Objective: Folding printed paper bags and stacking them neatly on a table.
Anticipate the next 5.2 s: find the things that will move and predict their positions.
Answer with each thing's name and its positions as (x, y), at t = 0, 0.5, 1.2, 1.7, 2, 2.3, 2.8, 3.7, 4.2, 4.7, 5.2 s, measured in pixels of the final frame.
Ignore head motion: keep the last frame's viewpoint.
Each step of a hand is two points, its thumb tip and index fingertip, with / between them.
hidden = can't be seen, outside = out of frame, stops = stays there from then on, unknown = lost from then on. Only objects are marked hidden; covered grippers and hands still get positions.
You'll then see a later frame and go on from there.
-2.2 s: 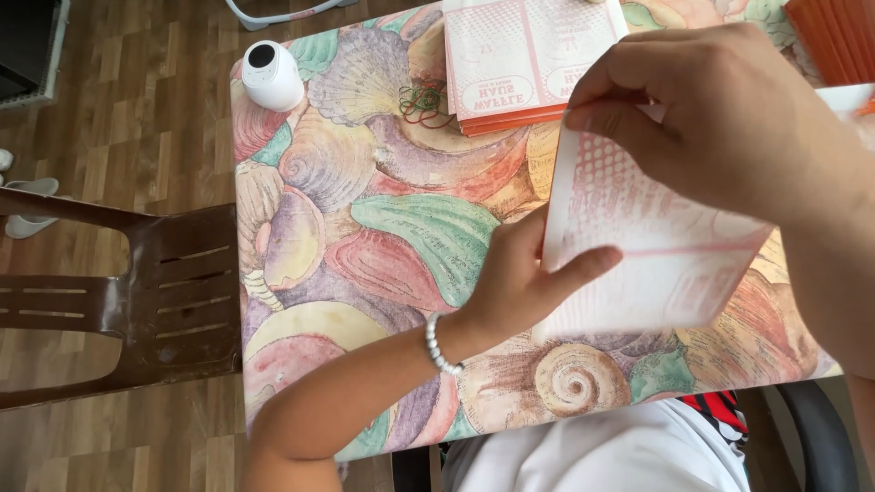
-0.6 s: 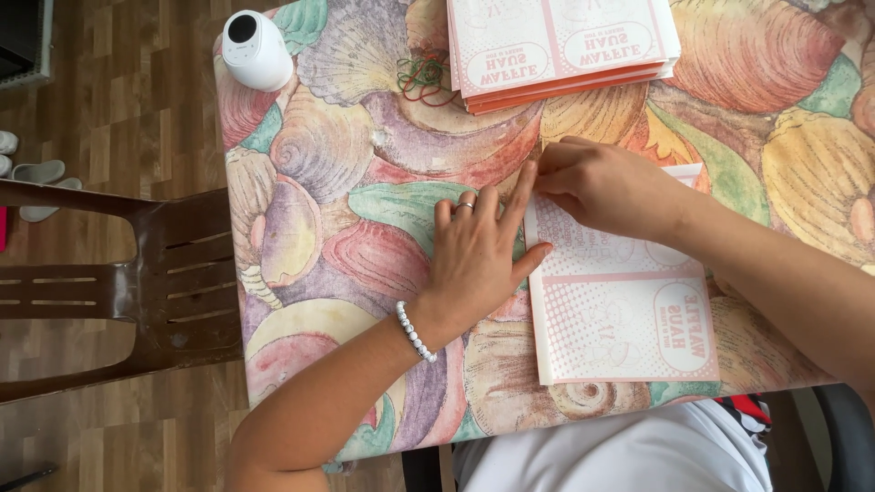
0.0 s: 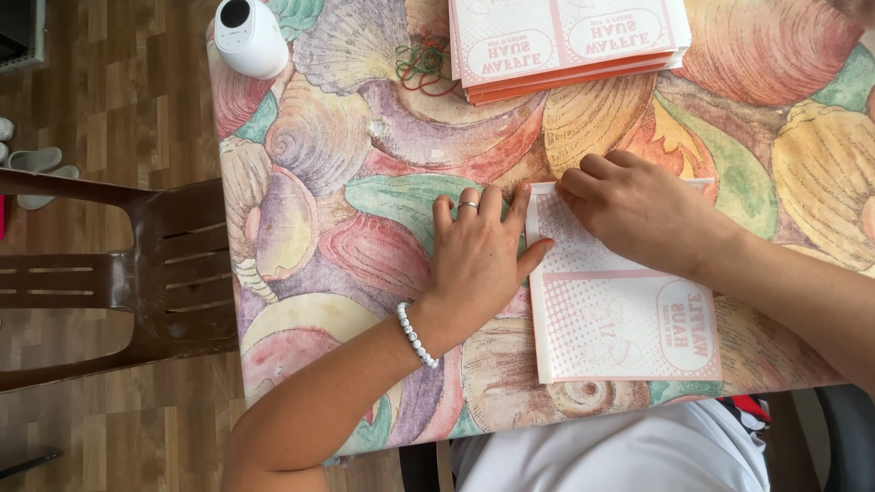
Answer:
orange and white printed paper bag: (625, 276) (624, 277) (626, 277) (626, 275) (627, 275) (630, 273) (632, 274) (624, 277) (630, 277) (681, 146) (683, 181)
left hand: (552, 241)/(523, 185) (552, 242)/(525, 182) (548, 241)/(553, 186) (564, 236)/(573, 179) (566, 215)/(575, 192) (568, 225)/(590, 179) (575, 219)/(609, 178) (572, 214)/(606, 183) (582, 210)/(576, 184) (583, 153)/(547, 98) (571, 161)/(583, 144)
right hand: (584, 200)/(579, 198) (583, 200)/(565, 188) (616, 203)/(602, 192) (648, 193)/(599, 182) (679, 192)/(644, 179) (678, 193)/(651, 183) (690, 200)/(643, 181) (742, 192)/(704, 189) (736, 149)/(693, 110) (718, 156)/(722, 126) (737, 161)/(736, 138)

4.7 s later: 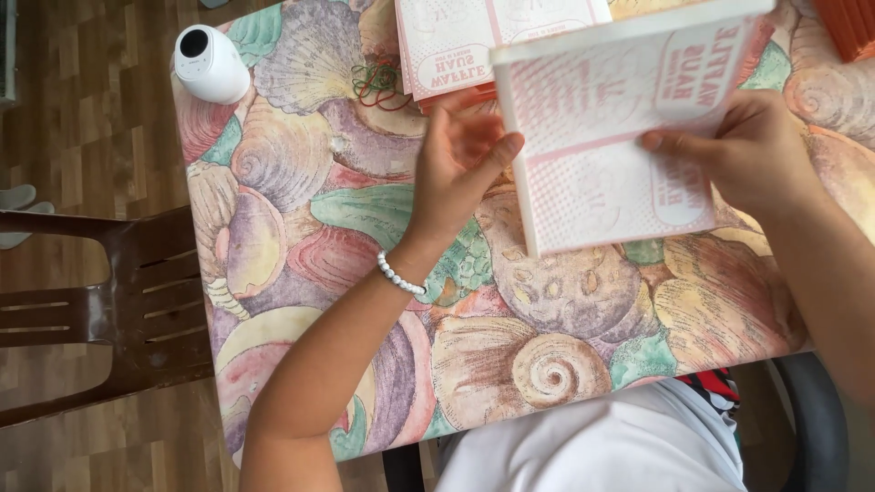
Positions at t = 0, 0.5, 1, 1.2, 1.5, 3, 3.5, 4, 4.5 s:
orange and white printed paper bag: (618, 139) (620, 171) (590, 199) (573, 193) (571, 204) (569, 192) (574, 197) (591, 216) (602, 215)
left hand: (520, 149)/(487, 101) (517, 159)/(527, 143) (510, 144)/(500, 128) (524, 143)/(523, 131) (557, 173)/(518, 99) (531, 180)/(540, 169) (537, 200)/(552, 187) (543, 205)/(558, 200) (542, 199)/(546, 189)
right hand: (650, 147)/(651, 119) (668, 150)/(665, 128) (700, 202)/(655, 130) (639, 234)/(611, 80) (558, 179)/(557, 92) (622, 187)/(665, 148) (600, 236)/(601, 188) (621, 263)/(644, 213) (681, 195)/(705, 127)

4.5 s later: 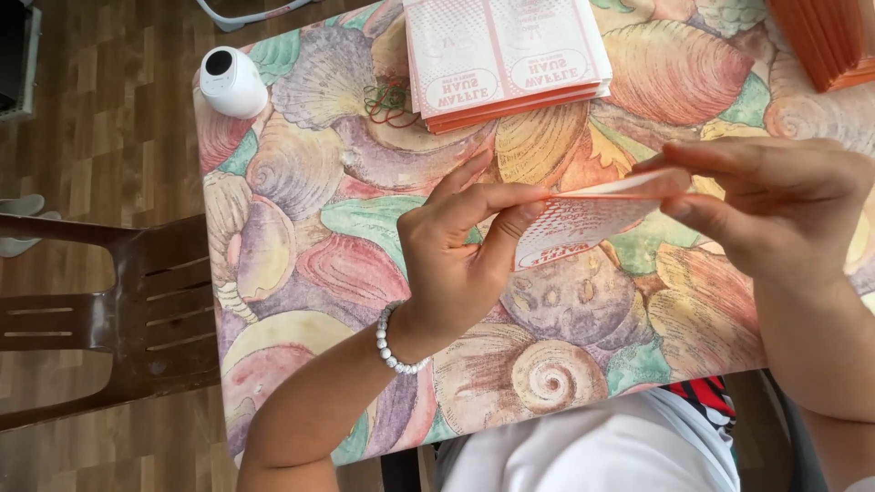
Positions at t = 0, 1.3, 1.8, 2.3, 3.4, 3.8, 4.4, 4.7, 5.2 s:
orange and white printed paper bag: (588, 219) (584, 230) (588, 228) (584, 225) (586, 197) (592, 198) (591, 200) (585, 196) (576, 201)
left hand: (533, 201)/(536, 192) (532, 203)/(536, 196) (539, 207)/(543, 199) (524, 177)/(525, 156) (536, 225)/(552, 193) (534, 234)/(552, 190) stops
right hand: (660, 203)/(679, 142) (660, 211)/(680, 191) (673, 199)/(689, 180) (607, 139)/(619, 100) (568, 250)/(557, 246) (602, 247)/(584, 241) (655, 252)/(632, 233) (644, 248)/(630, 233) (580, 181)/(572, 172)

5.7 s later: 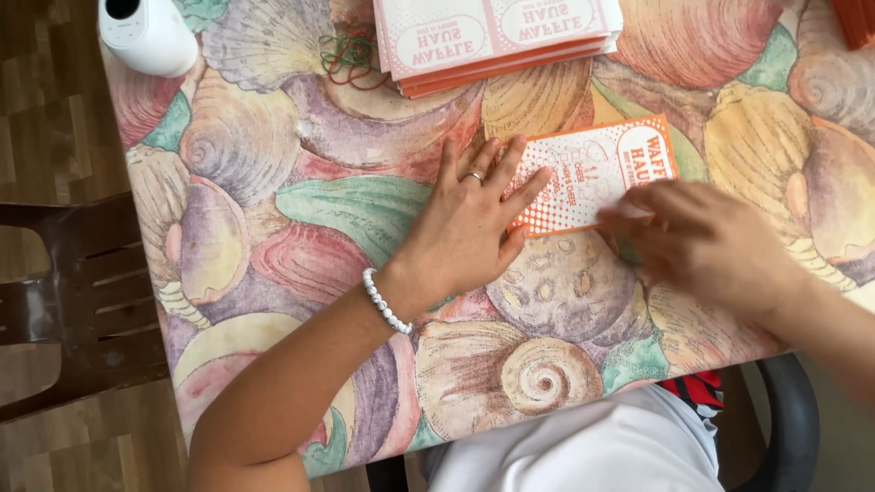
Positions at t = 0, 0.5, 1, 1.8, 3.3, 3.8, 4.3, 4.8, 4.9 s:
orange and white printed paper bag: (585, 178) (578, 182) (807, 130) outside hidden hidden hidden hidden hidden
orange and white printed paper bag: (492, 22) (492, 22) (492, 22) (492, 22) outside outside outside (465, 14) (454, 12)
left hand: (531, 227)/(550, 169) (524, 237)/(542, 176) (536, 228)/(537, 136) (530, 225)/(539, 140) (418, 33)/outside (406, 40)/outside outside (364, 32)/(360, 33) (348, 28)/(346, 34)
right hand: (638, 228)/(612, 202) (583, 178)/(575, 131) outside outside (469, 40)/(480, 34) (483, 11)/(484, 17) (479, 53)/(476, 53) outside outside

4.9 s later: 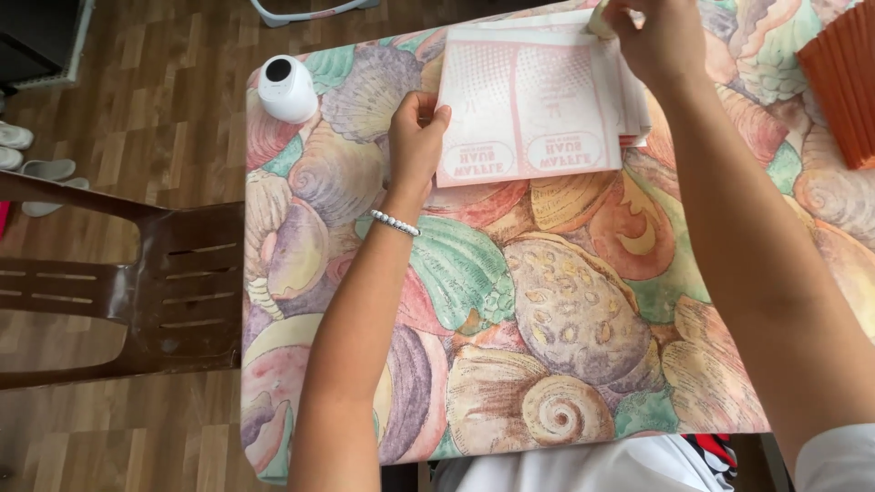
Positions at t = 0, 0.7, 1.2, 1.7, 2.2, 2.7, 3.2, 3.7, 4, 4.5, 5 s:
orange and white printed paper bag: (526, 104) (584, 147) (575, 154) (579, 153) (581, 154) (584, 152) (588, 145) stops
left hand: (445, 107)/(443, 110) (478, 144)/(485, 157) (476, 150)/(478, 170) (485, 152)/(493, 141) (489, 156)/(491, 132) (493, 164)/(492, 143) (500, 164)/(499, 147) (501, 160)/(497, 147) (503, 158)/(501, 145) (499, 159)/(497, 143) (498, 157)/(499, 153)
right hand: (612, 6)/(617, 14) (647, 154)/(653, 126) (652, 154)/(655, 128) (651, 165)/(660, 129) (648, 157)/(656, 130) (650, 156)/(653, 135) (652, 155)/(658, 131) (653, 157)/(660, 131) (661, 149)/(668, 122) stops

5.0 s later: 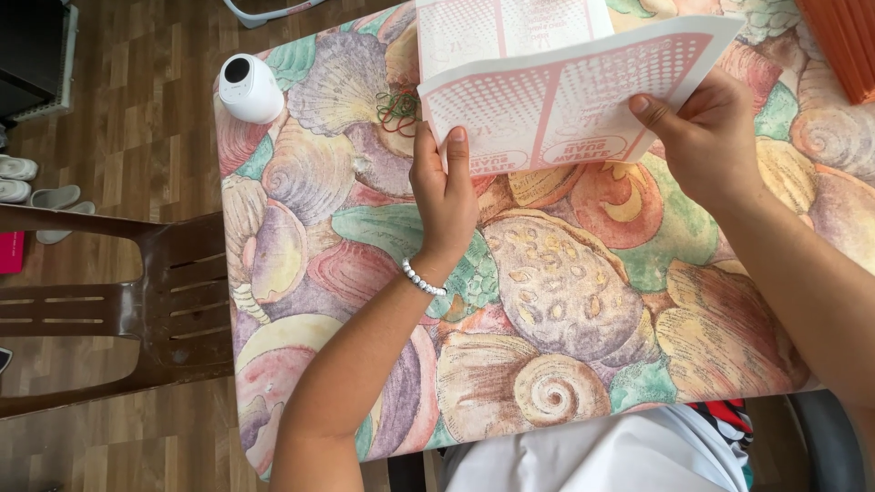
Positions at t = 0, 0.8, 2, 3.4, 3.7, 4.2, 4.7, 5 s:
orange and white printed paper bag: (554, 109) (547, 111) (536, 121) (581, 260) stops
left hand: (455, 133)/(459, 128) (457, 133)/(449, 108) (454, 140)/(451, 120) (484, 205)/(493, 195) (481, 207)/(490, 201) (500, 207)/(487, 220) (489, 202)/(481, 227) (486, 202)/(484, 225)
right hand: (632, 99)/(635, 81) (613, 116)/(618, 108) (513, 64)/(540, 67) (548, 191)/(534, 186) (558, 190)/(545, 194) (569, 208)/(534, 199) (571, 205)/(524, 198) (567, 205)/(520, 201)

